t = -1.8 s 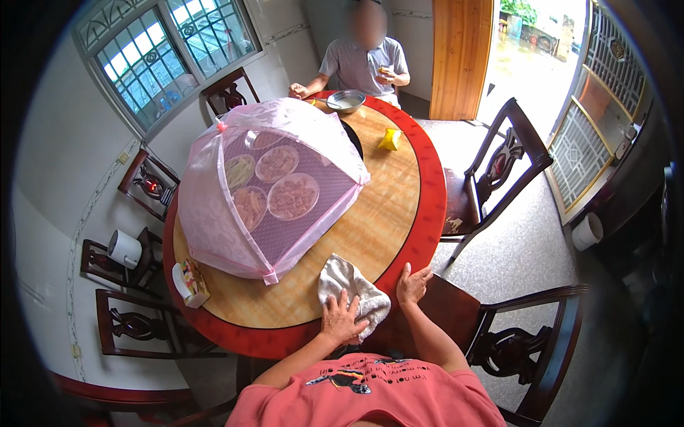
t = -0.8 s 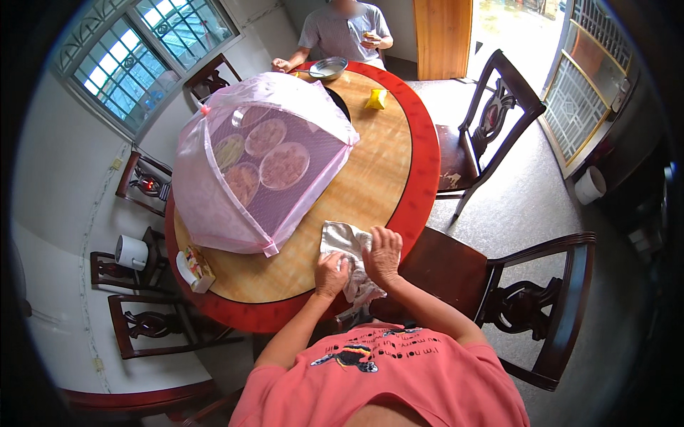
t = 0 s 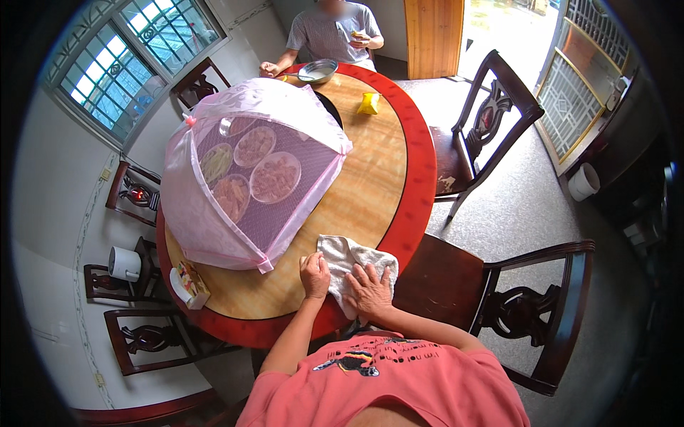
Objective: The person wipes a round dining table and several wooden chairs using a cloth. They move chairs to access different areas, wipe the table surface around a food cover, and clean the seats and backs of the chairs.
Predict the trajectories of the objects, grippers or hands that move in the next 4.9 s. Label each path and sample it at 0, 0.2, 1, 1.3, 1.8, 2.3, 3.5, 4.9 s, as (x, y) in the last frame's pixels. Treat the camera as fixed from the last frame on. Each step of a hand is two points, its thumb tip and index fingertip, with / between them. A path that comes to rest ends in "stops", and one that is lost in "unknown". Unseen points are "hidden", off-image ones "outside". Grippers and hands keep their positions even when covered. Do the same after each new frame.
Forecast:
off-white cleaning cloth: (356, 271) (377, 254) (428, 166) (416, 127) (405, 119) (396, 210) (388, 262) (358, 266)
left hand: (320, 260)/(321, 255) (323, 253)/(323, 248) (338, 259)/(337, 246) (341, 268)/(339, 253) (342, 267)/(339, 254) (341, 265)/(339, 251) (348, 248)/(346, 242) (347, 279)/(348, 270)
right hand: (346, 296)/(349, 273) (375, 272)/(377, 252) (426, 173)/(441, 166) (416, 133)/(423, 124) (403, 124)/(406, 114) (377, 230)/(381, 212) (403, 266)/(401, 256) (374, 255)/(365, 255)

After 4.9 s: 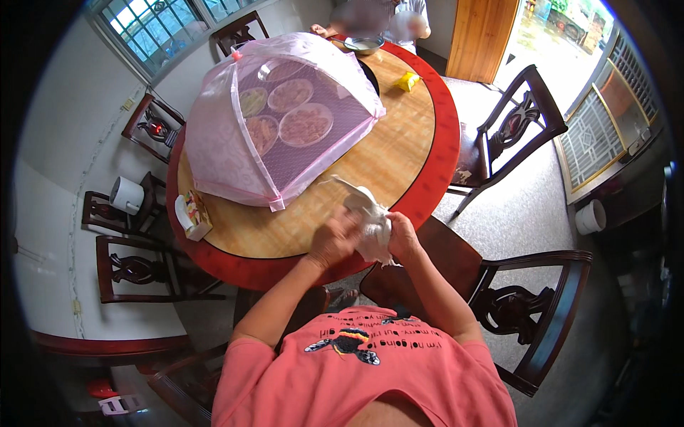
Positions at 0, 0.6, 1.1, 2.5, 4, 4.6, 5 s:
off-white cleaning cloth: (369, 222) (378, 223) (296, 250) (353, 253) (288, 236) (357, 235) (364, 244)
left hand: (359, 229)/(361, 220) (380, 236)/(378, 218) (288, 249)/(287, 234) (355, 274)/(353, 253) (291, 237)/(281, 228) (359, 252)/(356, 229) (366, 257)/(365, 235)
right hand: (386, 217)/(376, 216) (383, 239)/(386, 216) (393, 223)/(398, 203) (383, 218)/(396, 203) (385, 219)/(399, 205) (394, 216)/(400, 207) (570, 310)/(570, 307)

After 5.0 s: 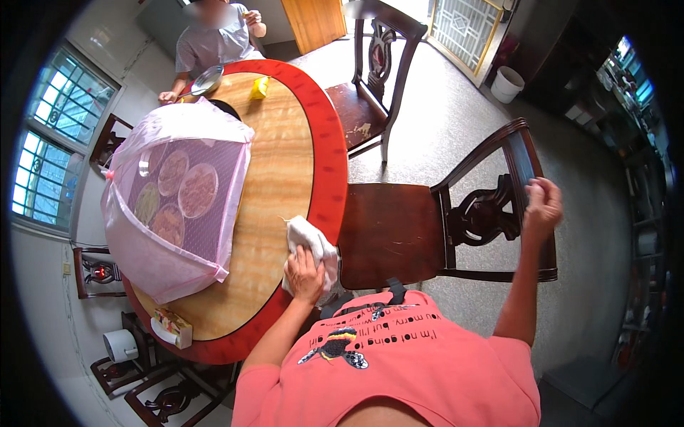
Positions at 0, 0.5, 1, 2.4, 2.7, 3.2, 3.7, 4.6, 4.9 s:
off-white cleaning cloth: (312, 254) (324, 204) (278, 288) (416, 389) (453, 384) (399, 394) outside outside outside
left hand: (323, 263)/(308, 247) (333, 217)/(317, 203) (282, 303)/(268, 296) (446, 387)/(426, 379) (456, 396)/(442, 395) outside outside outside outside
right hand: (536, 183)/(535, 180) (544, 201)/(556, 191) (517, 189)/(532, 154) (444, 352)/(423, 344) (447, 392)/(433, 394) (391, 396)/(379, 401) outside outside outside

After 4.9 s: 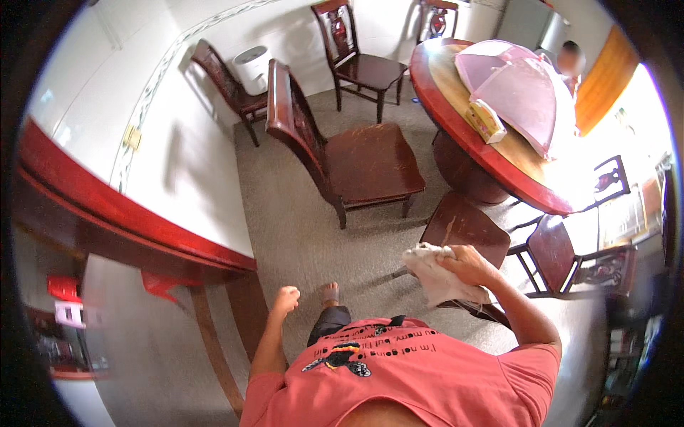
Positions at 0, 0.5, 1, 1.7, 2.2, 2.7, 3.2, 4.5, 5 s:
off-white cleaning cloth: (440, 275) (443, 282) (417, 212) (393, 242) (393, 283) (396, 226) (397, 176) (436, 82) (430, 88)
dark wooden chair with scratched seat: (337, 158) (337, 158) (330, 143) (318, 123) (314, 119) (302, 116) (300, 101) (389, 79) (389, 79)
left hand: (297, 292)/(300, 294) (261, 167)/(269, 170) (275, 109)/(275, 115) (275, 86)/(278, 84) (264, 83)/(268, 81) (249, 83)/(252, 82) (257, 70)/(258, 66) (431, 65)/(431, 63) (436, 107)/(442, 100)
right hand: (440, 260)/(441, 258) (437, 273)/(444, 273) (412, 209)/(423, 213) (396, 241)/(401, 249) (397, 275)/(404, 285) (397, 223)/(402, 229) (405, 177)/(407, 178) (454, 95)/(463, 92) (445, 106)/(443, 107)

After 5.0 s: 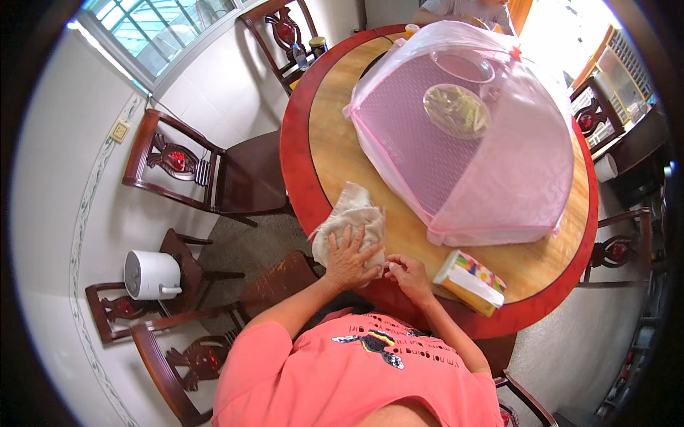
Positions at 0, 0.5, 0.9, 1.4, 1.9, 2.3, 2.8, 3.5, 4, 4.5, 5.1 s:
off-white cleaning cloth: (349, 230) (323, 122) (334, 149) (318, 122) (361, 67) (327, 64) (304, 112) (370, 237) (381, 274) (384, 254) (512, 268)
yellow tissue pack: (469, 282) (469, 282) (469, 282) (469, 282) (469, 282) (469, 282) (469, 282) (469, 282) (469, 282) (491, 284) (334, 193)
left hand: (379, 266)/(379, 240) (348, 140)/(346, 120) (351, 183)/(359, 164) (332, 141)/(338, 123) (376, 74)/(376, 65) (340, 67)/(333, 58) (320, 127)/(314, 113) (379, 280)/(387, 256) (446, 287)/(486, 259) (466, 291)/(503, 275) (333, 208)/(328, 156)
right hand: (391, 264)/(387, 259) (402, 219)/(397, 217) (402, 219)/(401, 220) (381, 207)/(384, 206) (374, 218)/(379, 216) (371, 219)/(378, 215) (371, 209)/(380, 206) (389, 281)/(396, 267) (390, 303)/(398, 279) (371, 297)/(378, 267) (500, 283)/(517, 272)

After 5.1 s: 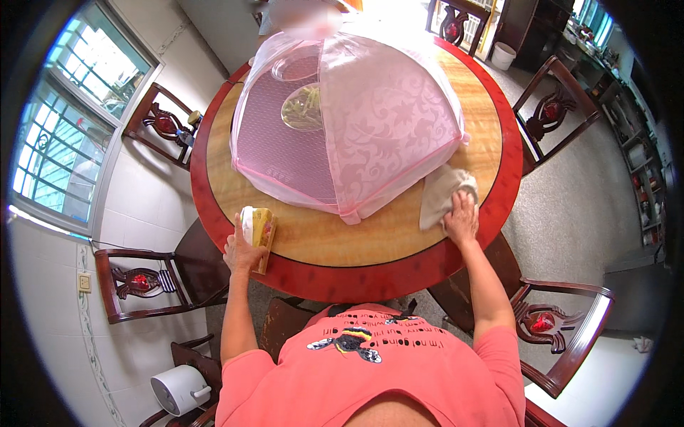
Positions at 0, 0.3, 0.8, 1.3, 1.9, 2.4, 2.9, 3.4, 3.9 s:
off-white cleaning cloth: (448, 195) (430, 196) (405, 205) (463, 179) (403, 217) (454, 208) (386, 256) (469, 207) (384, 254)
yellow tissue pack: (256, 237) (255, 226) stops
left hand: (264, 249)/(235, 212) (270, 238)/(239, 209) (286, 222)/(263, 191) (280, 226)/(260, 201) (299, 215)/(287, 191) (301, 231)/(295, 213) (344, 227)/(347, 210) (336, 250)/(339, 235) (361, 261)/(366, 246)
right hand: (447, 215)/(455, 196) (412, 213)/(424, 190) (401, 210)/(407, 193) (434, 200)/(446, 183) (407, 233)/(413, 214) (440, 243)/(446, 225) (399, 281)/(400, 261) (458, 240)/(465, 225) (390, 284)/(384, 271)

